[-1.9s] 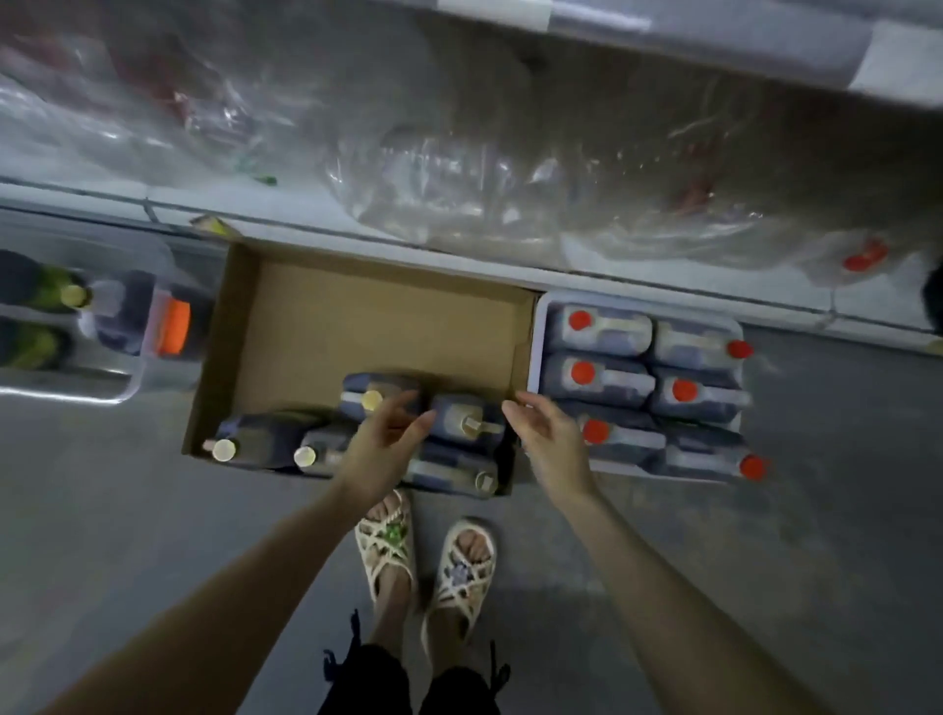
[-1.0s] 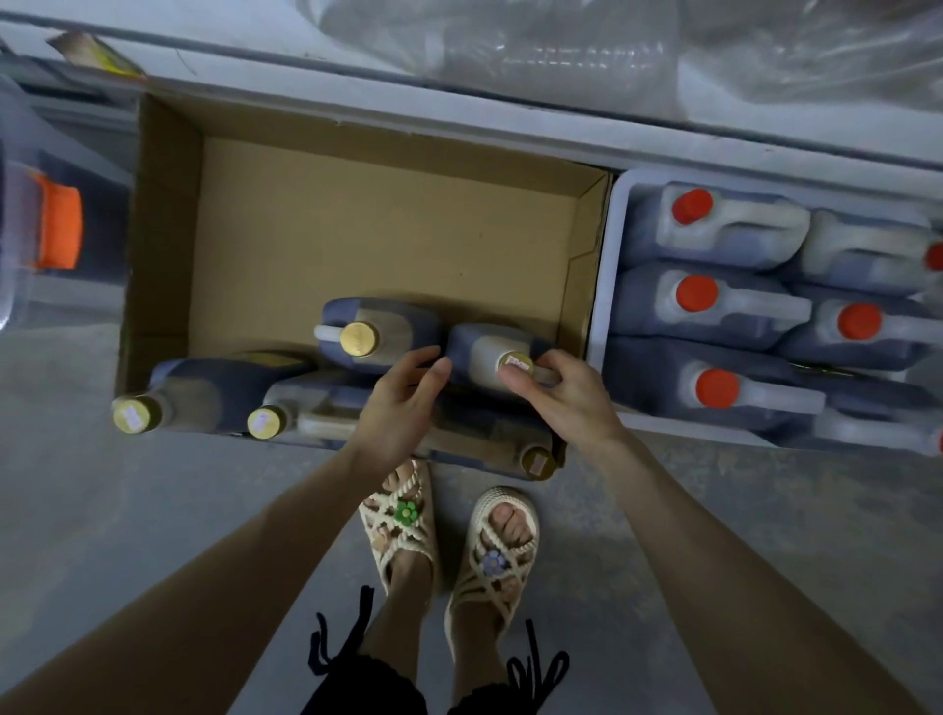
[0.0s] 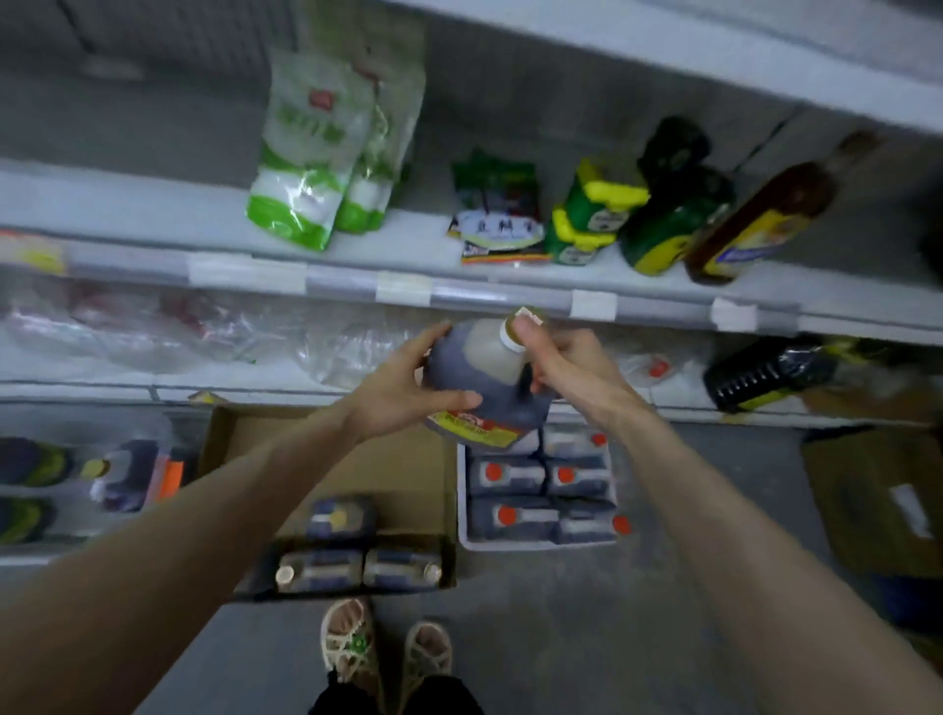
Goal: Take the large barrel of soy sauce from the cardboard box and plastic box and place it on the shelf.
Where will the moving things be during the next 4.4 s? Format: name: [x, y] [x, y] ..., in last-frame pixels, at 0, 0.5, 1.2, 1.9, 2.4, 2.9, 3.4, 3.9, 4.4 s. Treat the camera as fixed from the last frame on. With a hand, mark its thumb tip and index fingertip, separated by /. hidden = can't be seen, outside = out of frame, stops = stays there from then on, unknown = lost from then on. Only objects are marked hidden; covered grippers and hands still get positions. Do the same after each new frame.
gold-capped soy sauce jug: [488, 382] outside outside outside outside outside outside outside outside
left hand: [473, 401]/[454, 329] outside outside outside outside outside outside outside outside

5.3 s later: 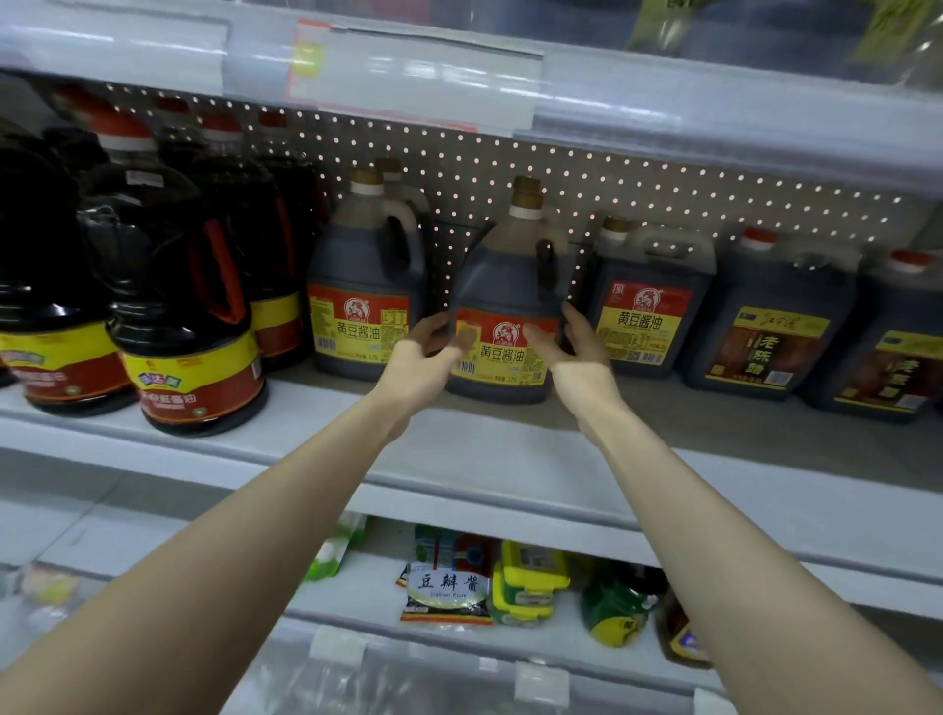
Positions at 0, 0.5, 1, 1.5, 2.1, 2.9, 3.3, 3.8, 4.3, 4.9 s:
gold-capped soy sauce jug: hidden outside outside outside outside outside outside outside [56, 591] [325, 406]
left hand: [473, 327]/[453, 312] [330, 460]/[330, 435] outside/[139, 692] outside outside outside outside outside outside [284, 276]/[283, 342]
right hand: [526, 321]/[562, 297] [396, 426]/[416, 412] [222, 684]/[238, 670] outside outside outside outside [203, 689]/outside [12, 337]/[45, 508] [335, 228]/[341, 318]

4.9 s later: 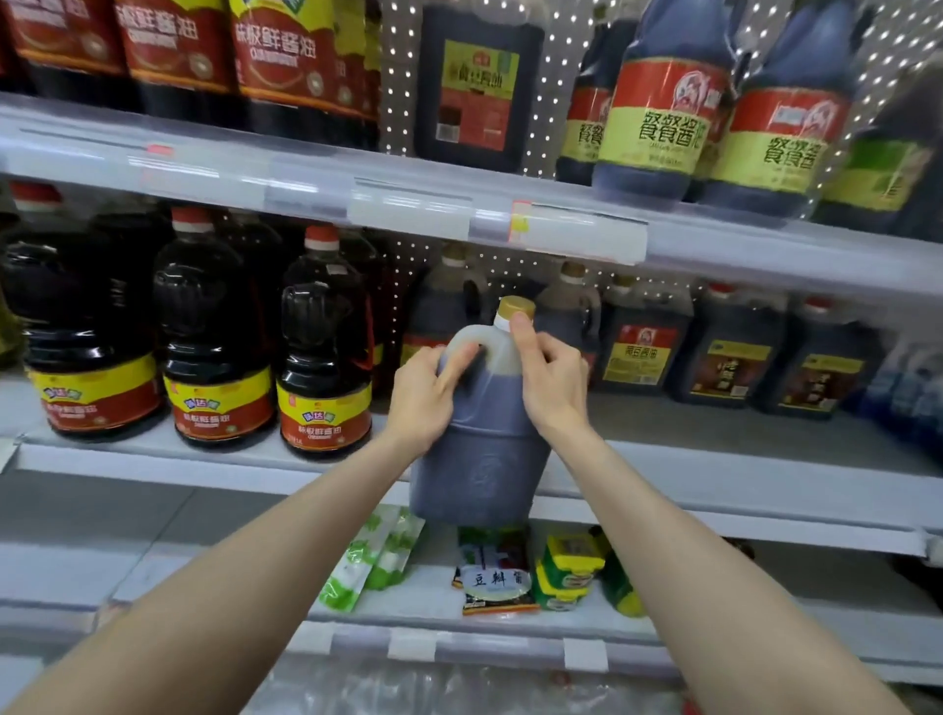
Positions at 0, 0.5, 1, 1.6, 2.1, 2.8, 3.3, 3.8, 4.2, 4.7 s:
gold-capped soy sauce jug: [483, 425] [494, 398] [492, 395] [485, 398] [486, 395] [482, 390] [479, 387] [456, 381] [450, 375] [450, 371]
left hand: [468, 339]/[458, 382] [468, 326]/[460, 365] [461, 337]/[476, 345] [467, 388]/[472, 378] [459, 387]/[455, 364] [480, 371]/[458, 362] [483, 380]/[441, 363] [458, 383]/[402, 356] [448, 390]/[396, 352] [439, 415]/[412, 382]
right hand: [516, 312]/[517, 366] [511, 299]/[506, 317] [515, 379]/[549, 352] [501, 356]/[531, 351] [491, 361]/[528, 351] [499, 358]/[500, 369] [504, 379]/[541, 364] [506, 371]/[515, 366] [499, 371]/[505, 367] [480, 401]/[491, 384]

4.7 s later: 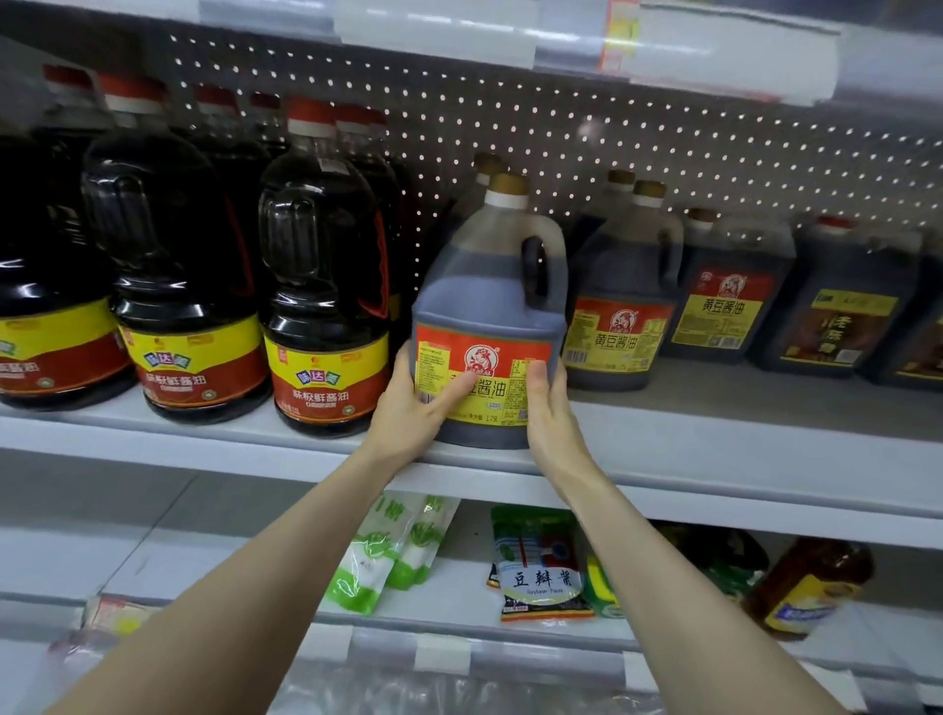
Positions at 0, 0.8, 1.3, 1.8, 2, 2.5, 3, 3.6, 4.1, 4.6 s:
left hand: [474, 378]/[438, 338] [466, 381]/[435, 335] [462, 379]/[436, 336] [458, 378]/[432, 334] [459, 378]/[432, 332] [461, 378]/[429, 334] [461, 378]/[431, 334] [460, 379]/[426, 335] [459, 379]/[431, 338] [445, 507]/[426, 476]
right hand: [531, 358]/[540, 342] [527, 359]/[532, 340] [518, 363]/[525, 344] [521, 364]/[525, 342] [519, 365]/[524, 342] [520, 365]/[526, 343] [521, 366]/[525, 345] [521, 368]/[524, 346] [516, 367]/[522, 346] [520, 489]/[535, 456]

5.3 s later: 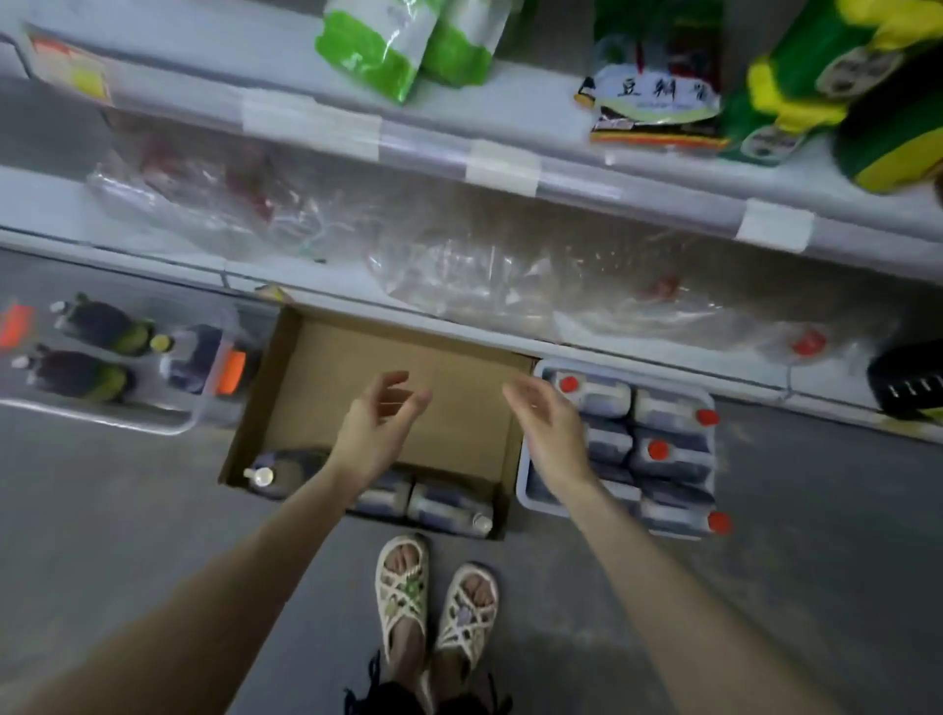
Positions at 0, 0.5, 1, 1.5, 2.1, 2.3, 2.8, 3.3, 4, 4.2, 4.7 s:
gold-capped soy sauce jug: [284, 473] [284, 473] [284, 473] [279, 459] [295, 441] [285, 438] [214, 327] hidden hidden hidden hidden
left hand: [425, 385]/[413, 369] [346, 466]/[340, 460] [270, 476]/[264, 458] [272, 445]/[269, 446] [291, 405]/[291, 420] [284, 397]/[279, 420] [206, 196]/[176, 271] unknown
right hand: [504, 385]/[508, 376] [407, 459]/[418, 452] [283, 468]/[299, 461] [287, 449]/[302, 441] [308, 400]/[315, 399] [303, 388]/[310, 389] [235, 234]/[266, 235] unknown

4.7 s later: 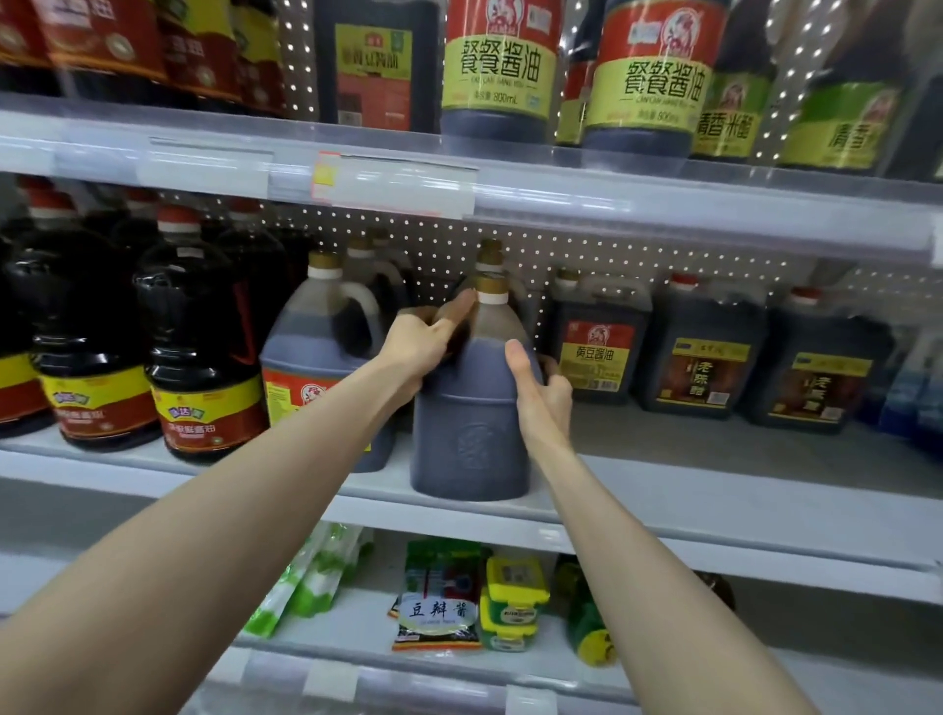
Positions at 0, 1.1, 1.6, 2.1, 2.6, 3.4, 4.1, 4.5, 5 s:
left hand: [474, 287]/[467, 328] [434, 386]/[425, 360] [421, 385]/[424, 372] [418, 399]/[438, 386] [448, 355]/[430, 337] [457, 372]/[403, 353] [457, 422]/[436, 391] [458, 433]/[441, 402] [458, 430]/[442, 400]
right hand: [505, 340]/[518, 352] [484, 373]/[523, 364] [461, 370]/[507, 362] [455, 365]/[512, 359] [485, 370]/[500, 364] [518, 373]/[525, 367] [505, 401]/[505, 400] [502, 412]/[500, 409] [503, 413]/[503, 410]

